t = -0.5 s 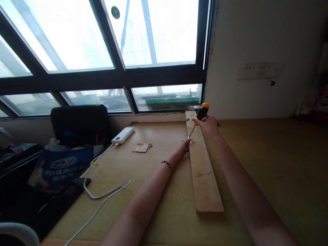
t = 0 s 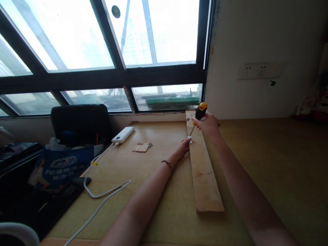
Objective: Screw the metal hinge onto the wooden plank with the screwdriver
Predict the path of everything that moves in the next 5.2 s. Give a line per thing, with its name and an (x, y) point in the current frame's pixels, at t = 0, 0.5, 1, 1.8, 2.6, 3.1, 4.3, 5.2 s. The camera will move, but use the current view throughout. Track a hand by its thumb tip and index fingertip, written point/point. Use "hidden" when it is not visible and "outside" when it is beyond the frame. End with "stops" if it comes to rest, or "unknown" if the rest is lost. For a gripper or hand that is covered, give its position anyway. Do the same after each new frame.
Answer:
black and yellow screwdriver: (197, 120) (198, 120) (199, 121) (197, 122) (199, 122) (198, 122) (199, 122) (214, 147)
right hand: (192, 119)/(198, 116) (194, 117)/(201, 115) (196, 118)/(200, 117) (193, 122)/(198, 116) (194, 120)/(202, 116) (195, 118)/(203, 114) (196, 116)/(204, 113) (208, 141)/(212, 139)

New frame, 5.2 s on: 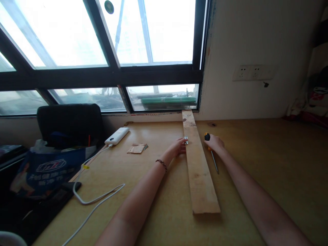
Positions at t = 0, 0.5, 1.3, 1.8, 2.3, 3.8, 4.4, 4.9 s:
right hand: (205, 141)/(208, 139) (207, 140)/(212, 137) (189, 140)/(191, 139) stops

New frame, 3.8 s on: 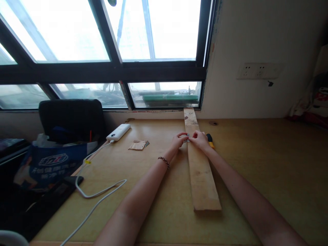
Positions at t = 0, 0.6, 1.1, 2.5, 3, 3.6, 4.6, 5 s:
left hand: (189, 137)/(188, 135) (189, 136)/(188, 134) (189, 136)/(189, 135) (190, 135)/(190, 134) (191, 131)/(191, 131) (177, 141)/(176, 140) (160, 141)/(162, 141) (156, 142)/(159, 141)

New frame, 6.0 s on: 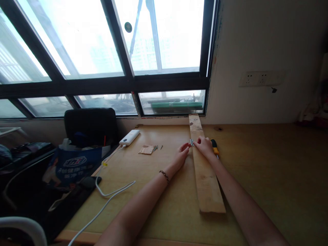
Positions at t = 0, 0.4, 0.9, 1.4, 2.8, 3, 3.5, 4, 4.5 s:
black and yellow screwdriver: (215, 150) (215, 150) (215, 150) (215, 150) (216, 152) (215, 152) (207, 147) (182, 161) (159, 154)
small metal hinge: (192, 142) (190, 142) (182, 142) (145, 148) stops
left hand: (189, 147)/(190, 144) (187, 147)/(189, 143) (183, 146)/(182, 142) (147, 149)/(146, 146) (147, 149)/(146, 148) (151, 148)/(150, 146) (179, 166)/(183, 158) (178, 167)/(175, 164) (162, 158)/(157, 159)
right hand: (195, 142)/(198, 144) (194, 142)/(198, 144) (194, 140)/(199, 144) (216, 150)/(219, 155) (215, 151)/(218, 156) (214, 154)/(218, 153) (209, 153)/(207, 151) (201, 157)/(196, 159) (207, 150)/(206, 153)

